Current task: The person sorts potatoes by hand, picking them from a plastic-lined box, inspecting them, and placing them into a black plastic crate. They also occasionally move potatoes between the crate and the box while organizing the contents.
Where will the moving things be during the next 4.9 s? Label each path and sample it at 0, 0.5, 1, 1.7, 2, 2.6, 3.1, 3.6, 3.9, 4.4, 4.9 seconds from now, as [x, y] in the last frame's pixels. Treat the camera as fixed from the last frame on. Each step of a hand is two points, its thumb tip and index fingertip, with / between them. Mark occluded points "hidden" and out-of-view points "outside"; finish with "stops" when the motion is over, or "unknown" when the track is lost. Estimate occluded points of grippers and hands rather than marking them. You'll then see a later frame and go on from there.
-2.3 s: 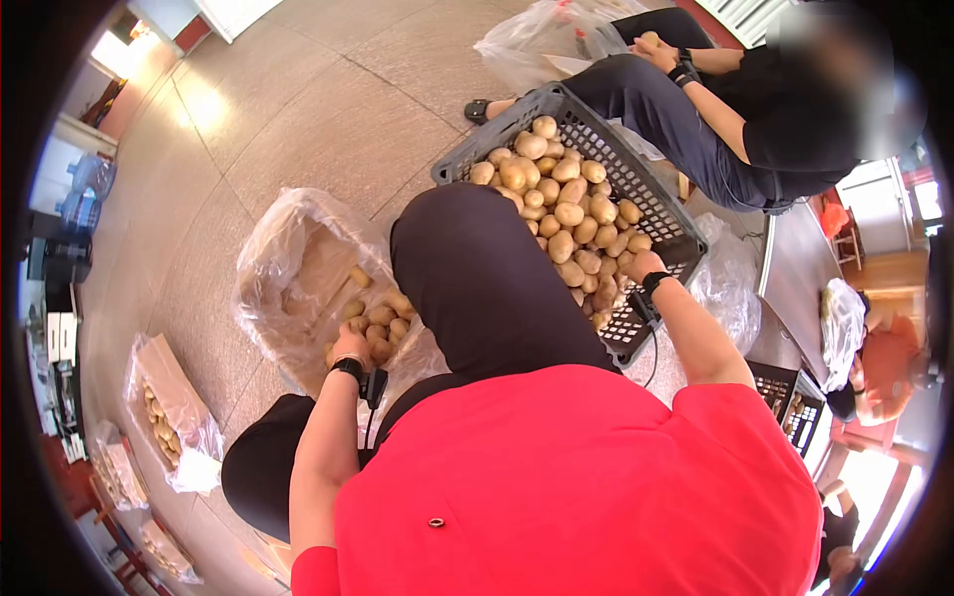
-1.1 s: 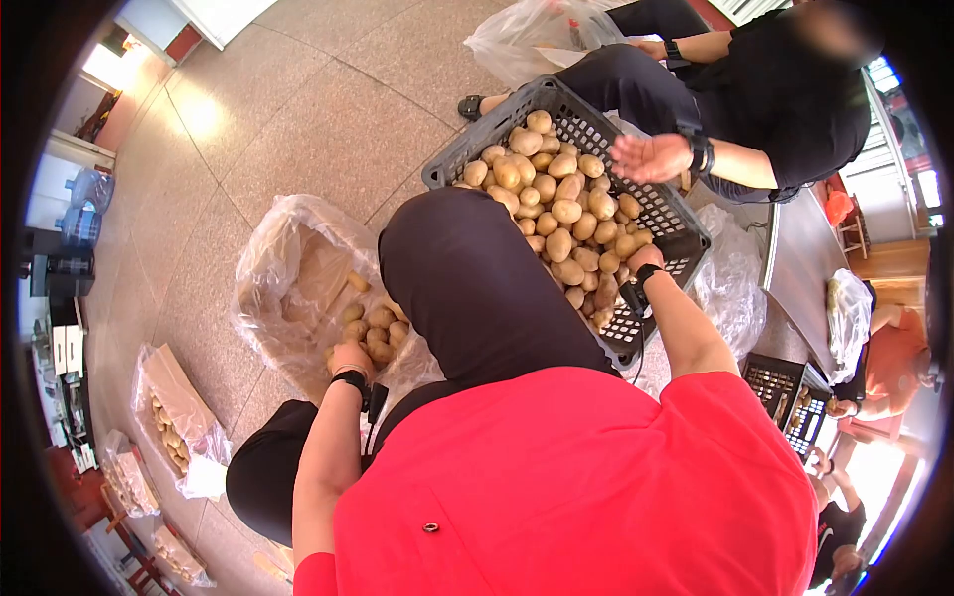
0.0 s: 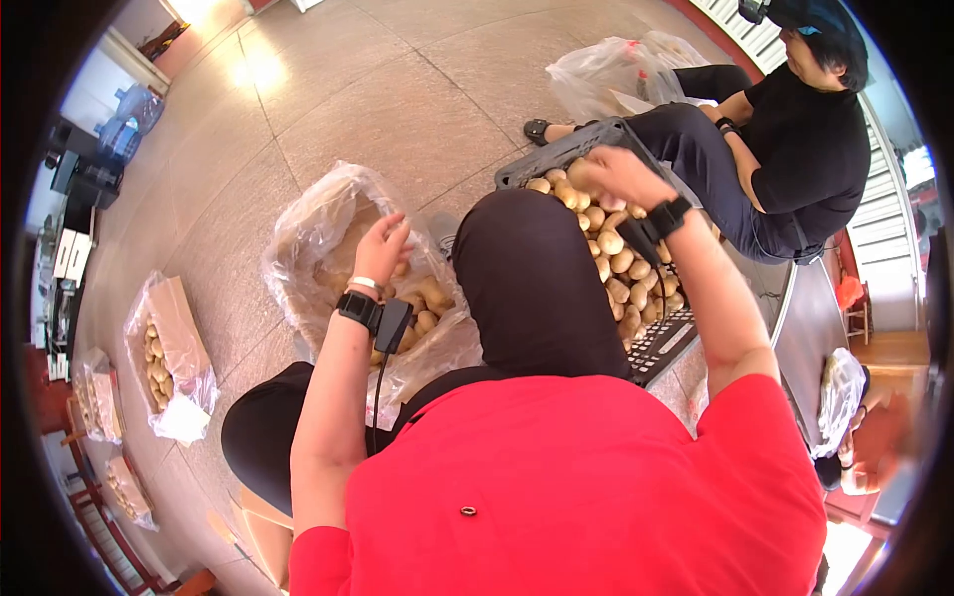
oval tan potato: [581, 174] [395, 210] hidden hidden hidden hidden hidden hidden hidden hidden hidden
small brown potato: hidden hidden hidden hidden hidden hidden [504, 106] [390, 223] hidden hidden hidden
left hand: [407, 227]/[403, 222] [382, 188]/[400, 176] [415, 320]/[403, 317] [401, 344]/[389, 331] [403, 339]/[393, 333] [419, 280]/[410, 274] [391, 190]/[397, 181] [388, 203]/[391, 197] [407, 303]/[402, 296] [401, 339]/[400, 328] [391, 327]/[383, 321]
right hand: [584, 167]/[590, 175] [420, 166]/[410, 151] [648, 257]/[658, 251] [640, 309]/[649, 308] [641, 309]/[651, 309] [624, 288]/[632, 297] [501, 124]/[511, 123] [424, 139]/[418, 115] [614, 206]/[621, 203] [647, 302]/[655, 299] [649, 322]/[652, 314]

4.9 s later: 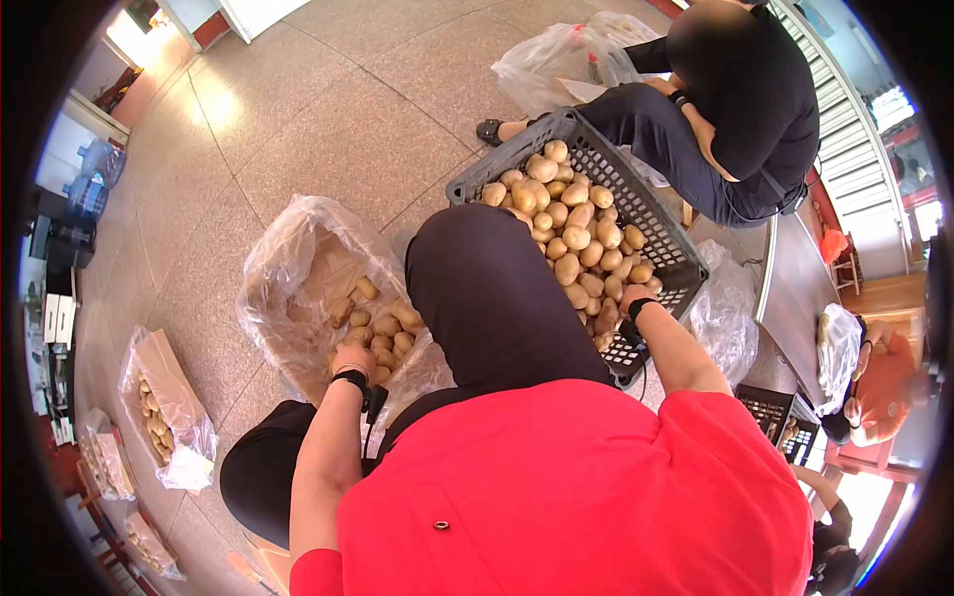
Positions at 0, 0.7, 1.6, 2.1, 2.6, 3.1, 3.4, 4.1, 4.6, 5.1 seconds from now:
oblong tan potato: hidden [607, 224] [347, 260] [353, 322] hidden hidden hidden hidden hidden hidden
large brown potato: hidden hidden hidden hidden hidden hidden hidden [601, 239] [334, 236] [367, 325]
left hand: [368, 355]/[360, 349] [364, 278]/[363, 272] [323, 241]/[340, 241] [355, 329]/[336, 332] [355, 346]/[341, 334] [368, 343]/[359, 335] [377, 338]/[369, 326] [364, 271]/[359, 262] [291, 227]/[327, 202] [351, 309]/[354, 313]
right hand: [628, 311]/[631, 303] [614, 248]/[618, 248] [361, 165]/[354, 137] [607, 270]/[614, 262] [606, 303]/[622, 291] [601, 300]/[624, 287] [598, 310]/[622, 292] [605, 222]/[607, 222] [328, 214]/[328, 199] [545, 161]/[555, 161]

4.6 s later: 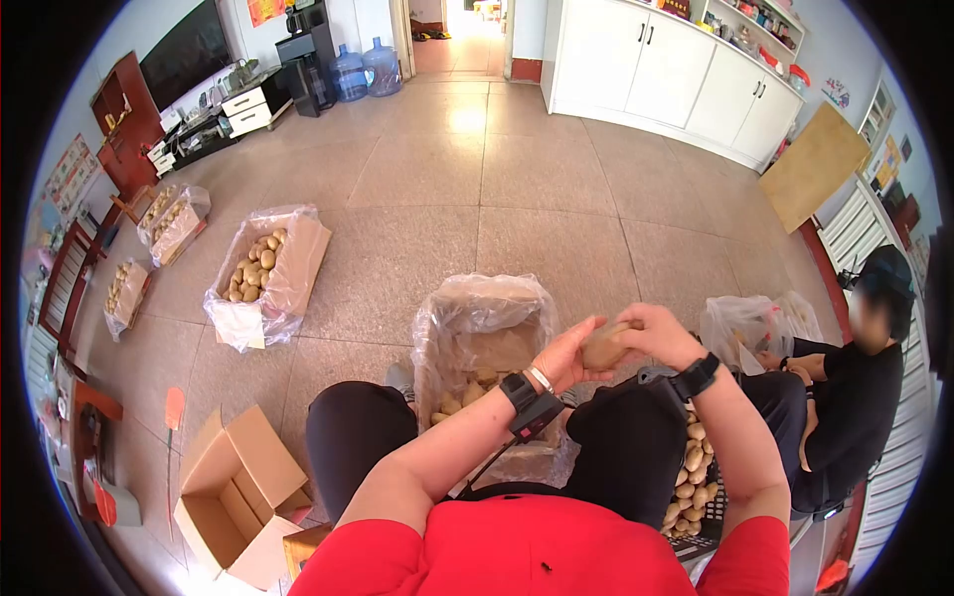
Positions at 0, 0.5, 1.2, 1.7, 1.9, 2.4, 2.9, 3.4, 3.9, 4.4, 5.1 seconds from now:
large brown potato: [604, 349] [507, 404] hidden hidden hidden hidden hidden hidden hidden hidden hidden
left hand: [591, 320]/[609, 324] [510, 385]/[504, 388] [485, 415]/[485, 405] [484, 395]/[476, 383] [467, 389]/[465, 383] [506, 391]/[499, 385] [590, 346]/[589, 343] [565, 341]/[567, 340] [486, 414]/[469, 392] [481, 403]/[475, 396] [500, 398]/[496, 387]
right hand: [619, 337]/[617, 325] [708, 396]/[711, 400] [663, 510]/[671, 514] [670, 506]/[673, 510] [658, 517]/[662, 513] [654, 518]/[661, 513] [692, 375]/[694, 359] [660, 331]/[661, 327] [651, 520]/[659, 518] [647, 505]/[660, 504] [649, 507]/[650, 509]

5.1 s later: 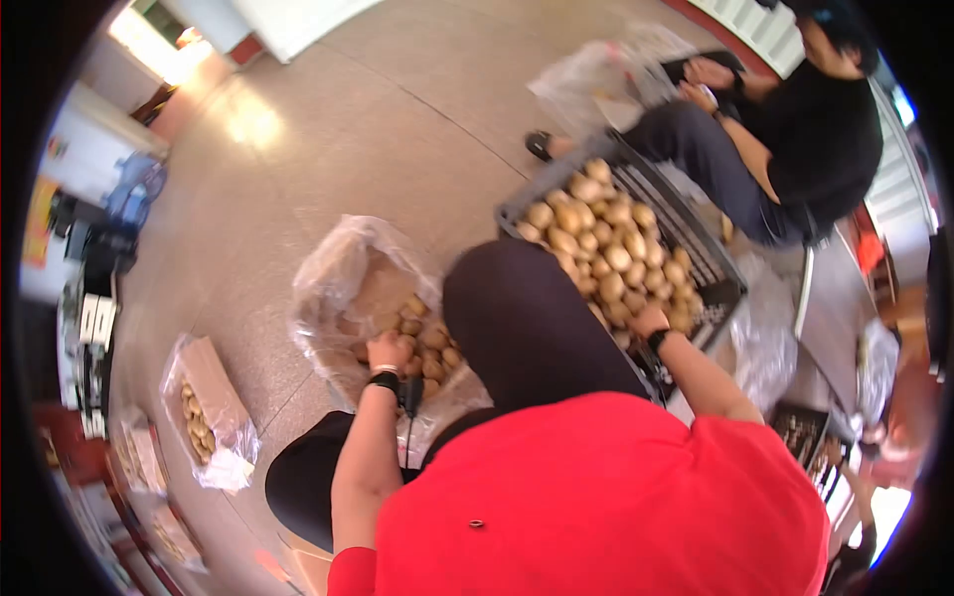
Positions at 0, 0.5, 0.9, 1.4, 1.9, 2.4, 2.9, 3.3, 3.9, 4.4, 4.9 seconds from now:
round yellow potato: hidden hidden hidden hidden [639, 230] [461, 164] [400, 314] hidden hidden hidden hidden
left hand: [405, 343]/[396, 336] [398, 329]/[389, 322] [377, 271]/[370, 261] [396, 284]/[394, 278] [380, 264]/[375, 255] [448, 162]/[444, 149] [407, 318]/[398, 312] [427, 389]/[425, 379] [433, 386]/[431, 373] [433, 385]/[421, 362] [431, 374]/[422, 355]
right hand: [630, 319]/[634, 319] [637, 312]/[650, 297] [632, 300]/[640, 282] [634, 252]/[645, 234] [631, 236]/[647, 217] [465, 172]/[455, 143] [591, 214]/[594, 200] [674, 288]/[686, 279] [670, 287]/[684, 275] [666, 278]/[684, 267] [663, 267]/[677, 266]

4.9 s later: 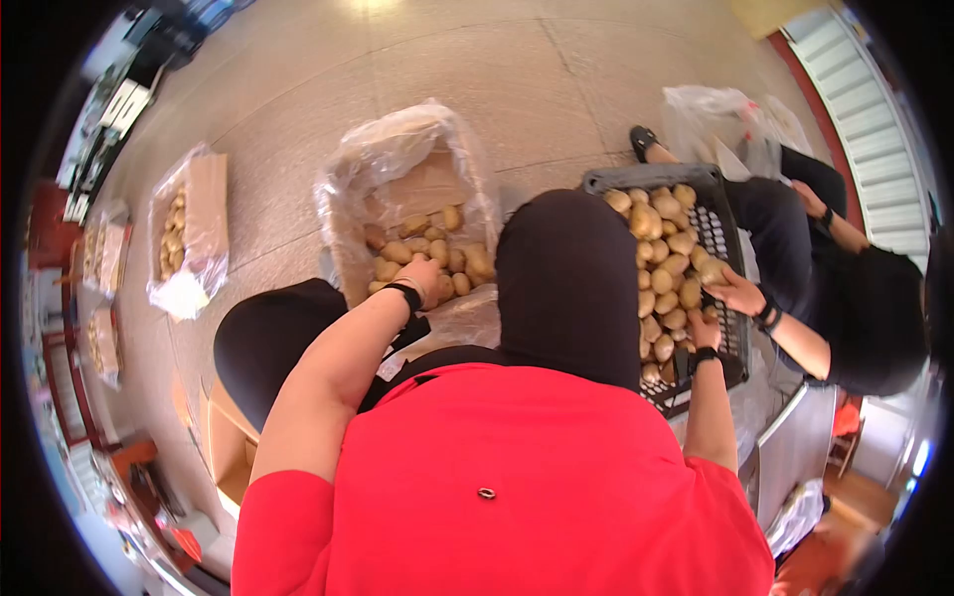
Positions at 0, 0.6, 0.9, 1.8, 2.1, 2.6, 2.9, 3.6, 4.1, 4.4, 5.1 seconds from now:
small yellow potato: hidden [686, 322] [661, 188] [459, 283] [463, 284] [457, 289] [450, 291] hidden hidden hidden hidden
large golden potato: hidden hidden hidden hidden hidden hidden hidden [638, 149] [443, 201] [468, 261] [489, 276]
left hand: [438, 290]/[437, 267] [466, 222]/[460, 204] [549, 141]/[544, 130] [456, 298]/[455, 282] [453, 299]/[455, 281] [453, 300]/[452, 280] [444, 300]/[434, 290] [493, 142]/[500, 144] [457, 173]/[462, 177] [476, 284]/[465, 265] [482, 292]/[477, 262]
right hand: [690, 314]/[701, 320] [686, 315]/[686, 330] [653, 196]/[658, 179] [676, 339]/[691, 328] [673, 352]/[683, 355] [669, 377]/[681, 367] [665, 380]/[678, 372] [637, 154]/[646, 133] [592, 126]/[591, 108] [665, 260]/[666, 255] [666, 341]/[673, 335]

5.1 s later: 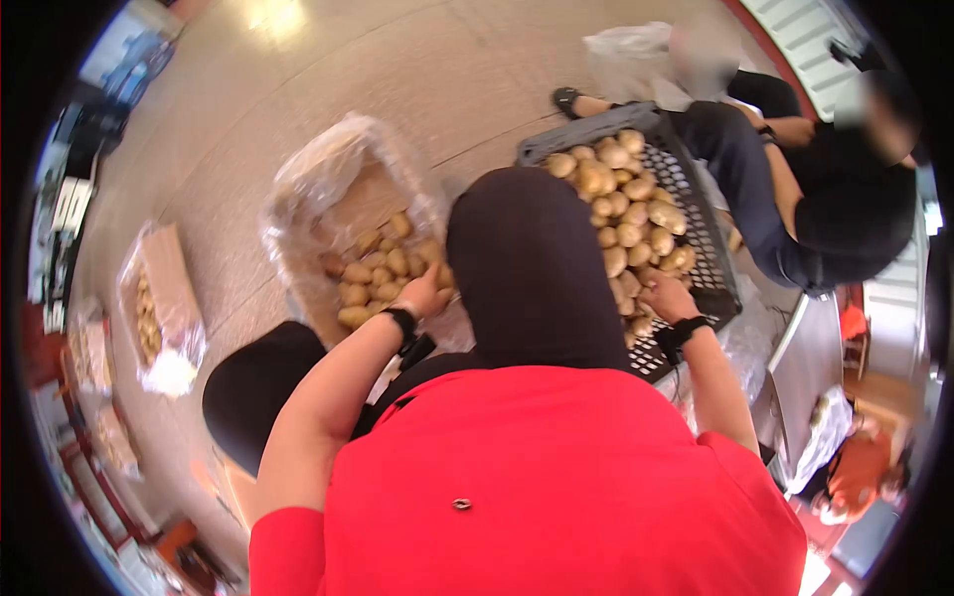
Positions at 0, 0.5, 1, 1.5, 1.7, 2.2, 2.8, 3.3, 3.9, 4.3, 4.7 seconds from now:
long yellow potato: hidden hidden hidden hidden hidden hidden hidden hidden [602, 131] [386, 189] [382, 280]
left hand: [448, 292]/[435, 262] [430, 291]/[417, 284] [406, 311]/[386, 299] [408, 323]/[398, 313] [411, 329]/[391, 309] [383, 326]/[374, 325] [381, 321]/[374, 322] [396, 312]/[384, 313] [376, 153]/[388, 143] [370, 152]/[400, 137] [393, 295]/[383, 298]
right hand: [646, 294]/[652, 285] [663, 283]/[683, 275] [673, 284]/[681, 284] [662, 287]/[678, 280] [663, 290]/[681, 280] [662, 290]/[685, 282] [660, 293]/[668, 290] [655, 294]/[660, 298] [601, 156]/[598, 124] [407, 183]/[382, 145] [629, 182]/[634, 178]

